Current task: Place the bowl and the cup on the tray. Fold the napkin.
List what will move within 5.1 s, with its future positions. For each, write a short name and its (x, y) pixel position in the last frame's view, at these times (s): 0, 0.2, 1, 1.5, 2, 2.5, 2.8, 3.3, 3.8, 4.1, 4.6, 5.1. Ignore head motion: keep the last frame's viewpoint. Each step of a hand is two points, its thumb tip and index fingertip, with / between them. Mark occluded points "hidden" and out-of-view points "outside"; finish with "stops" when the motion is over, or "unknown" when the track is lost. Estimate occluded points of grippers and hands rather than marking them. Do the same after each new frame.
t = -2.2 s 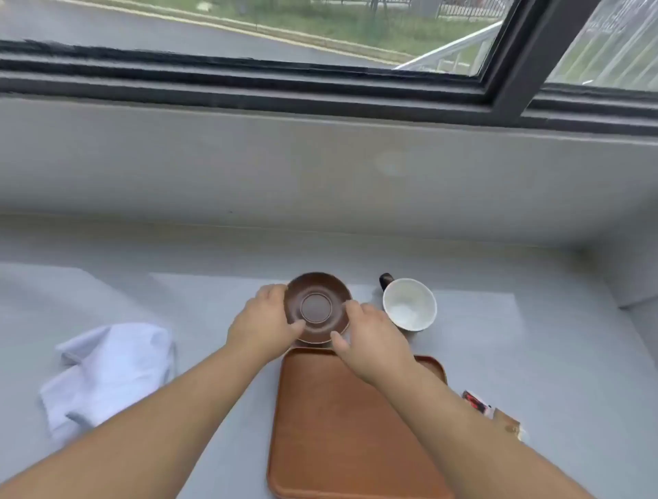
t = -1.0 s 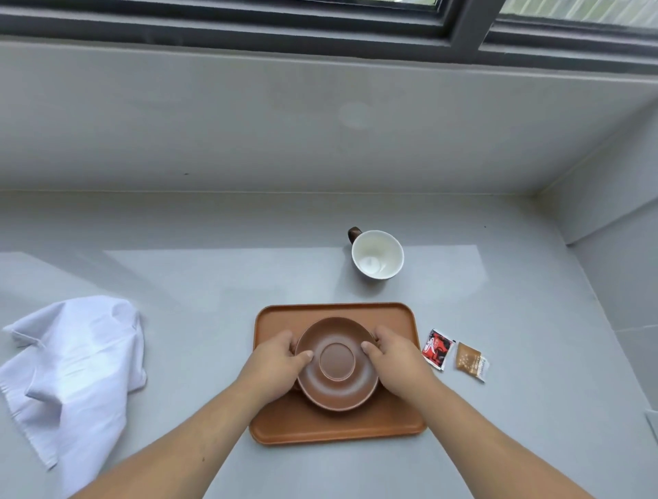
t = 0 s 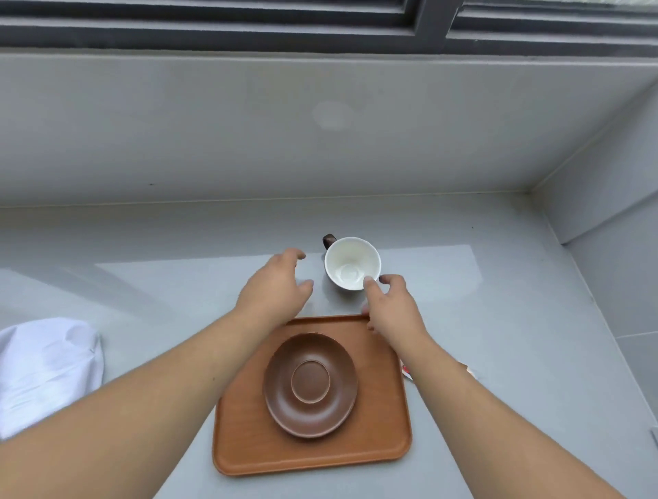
brown cup with white inside: (352, 263) (352, 264) (315, 366) (309, 383) stops
white cloth napkin: (46, 368) (46, 368) (46, 368) (46, 368) (46, 368) (46, 368) (14, 416) (10, 408) outside outside (6, 398) outside
left hand: (307, 279)/(300, 254) (319, 254)/(326, 230) (272, 368)/(267, 370) (268, 375)/(266, 392) (267, 376)/(263, 387) (16, 409)/(37, 391) outside outside outside outside outside outside
right hand: (369, 277)/(378, 281) (369, 269)/(372, 272) (343, 350)/(337, 346) (336, 360)/(335, 350) (330, 362)/(338, 349) (86, 407)/(104, 392) outside/(45, 428) (37, 400)/(23, 418) outside outside (74, 320)/(72, 318) outside

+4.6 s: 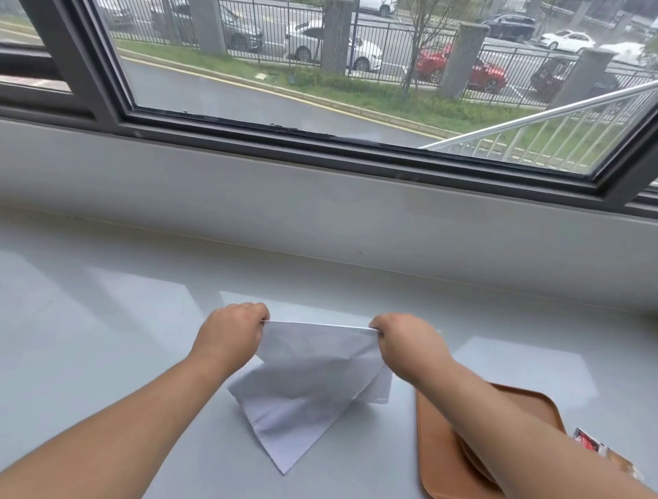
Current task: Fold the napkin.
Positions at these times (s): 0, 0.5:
white cloth napkin: (308, 381) (353, 242)
left hand: (253, 320)/(260, 322) (247, 151)/(235, 164)
right hand: (389, 336)/(377, 335) (478, 184)/(474, 201)

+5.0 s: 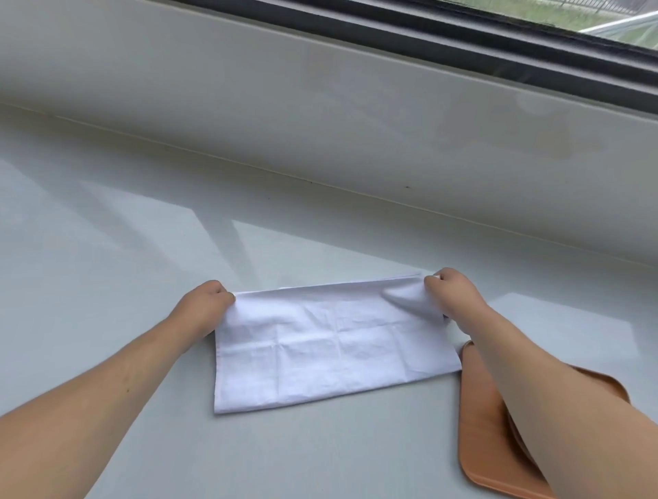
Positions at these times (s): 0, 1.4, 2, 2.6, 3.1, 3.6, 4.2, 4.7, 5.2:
white cloth napkin: (334, 343) (323, 340) (310, 356) (300, 456) (328, 446) (325, 396) (323, 357) (323, 359) (322, 363)
left hand: (226, 298)/(220, 306) (222, 298)/(215, 303) (189, 372)/(196, 357) outside (258, 497)/outside (274, 374)/(273, 377) (280, 304)/(269, 314) (277, 332)/(275, 329) (280, 422)/(285, 388)
right hand: (434, 281)/(436, 287) (413, 272)/(428, 267) (275, 472)/(271, 401) outside (382, 493)/outside (382, 382)/(375, 389) (373, 305)/(381, 318) (370, 337)/(369, 333) (379, 406)/(379, 404)

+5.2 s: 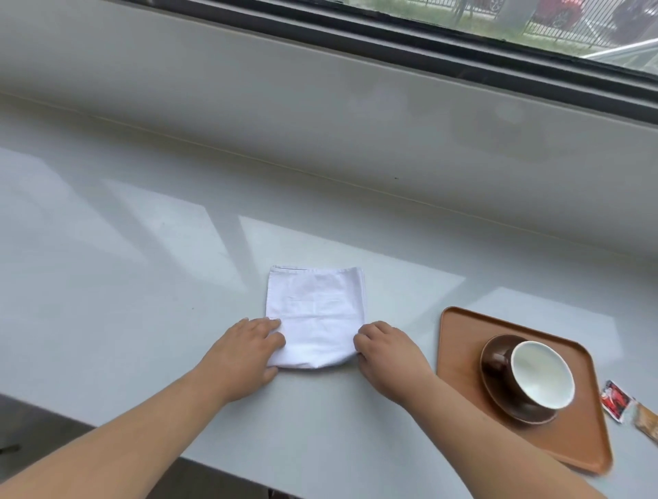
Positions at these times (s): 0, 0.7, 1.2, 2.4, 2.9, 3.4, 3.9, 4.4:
white cloth napkin: (316, 317) (320, 326) (322, 310) (326, 333) (337, 371) (341, 376) (343, 359) (341, 354)
left hand: (278, 364)/(283, 340) (275, 337)/(267, 344) (286, 285)/(269, 294) (289, 336)/(289, 325) (273, 395)/(296, 352) (318, 400)/(323, 390) (326, 369)/(302, 382) (329, 352)/(323, 351)
right hand: (364, 353)/(365, 353) (363, 356)/(373, 360) (374, 305)/(381, 312) (341, 369)/(334, 341) (369, 385)/(356, 383) (364, 401)/(355, 378) (366, 371)/(375, 383) (364, 343)/(374, 358)

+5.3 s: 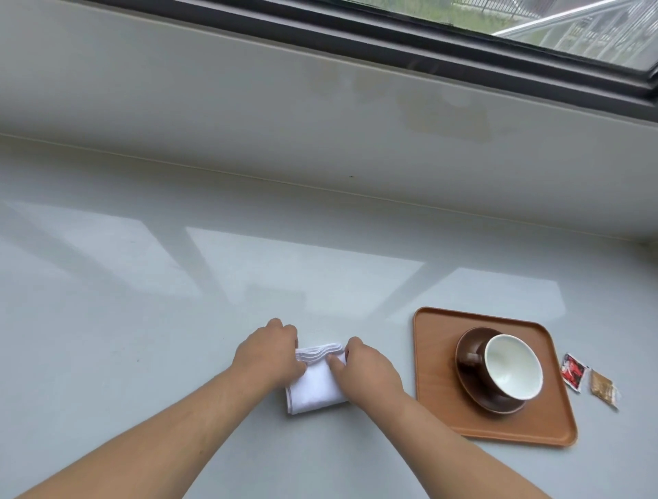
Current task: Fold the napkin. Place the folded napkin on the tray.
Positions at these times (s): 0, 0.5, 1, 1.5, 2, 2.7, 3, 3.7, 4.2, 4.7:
white cloth napkin: (317, 379) (317, 381) (356, 342) (416, 370) (417, 391) (429, 391) (430, 394) (431, 395) (426, 385) (428, 385)
left hand: (298, 358)/(292, 346) (292, 362)/(293, 359) (358, 341)/(352, 336) (420, 378)/(413, 402) (422, 402)/(410, 416) (443, 403)/(411, 409) (442, 398)/(410, 415) (436, 398)/(418, 425) (438, 399)/(419, 426) (436, 410)/(438, 383)
right hand: (333, 353)/(350, 359) (334, 344)/(348, 357) (377, 321)/(376, 334) (431, 331)/(428, 332) (438, 357)/(443, 356) (449, 360)/(452, 356) (428, 360)/(436, 351) (429, 355)/(451, 356) (465, 469)/(459, 420) (465, 481)/(458, 420)

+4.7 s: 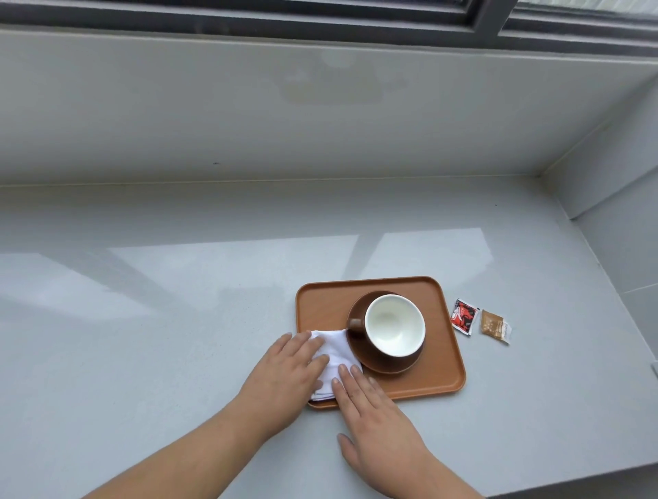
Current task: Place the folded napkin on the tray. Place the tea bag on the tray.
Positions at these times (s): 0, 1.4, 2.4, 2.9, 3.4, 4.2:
white cloth napkin: (333, 360) (321, 360) (327, 382) stops
red tea bag packet: (464, 316) (464, 316) (464, 316) (469, 318) (469, 309) (407, 289)
tan tea bag packet: (496, 326) (496, 326) (496, 326) (496, 325) (498, 327) (433, 289)
left hand: (318, 387)/(320, 359) (318, 383)/(310, 335) (403, 305)/(400, 303) (476, 330)/(470, 294) (468, 307)/(467, 302) (408, 285)/(403, 277)
right hand: (345, 451)/(343, 391) (299, 402)/(323, 345) (438, 340)/(432, 331) (496, 327)/(513, 314) (509, 329)/(510, 323) (439, 276)/(437, 278)

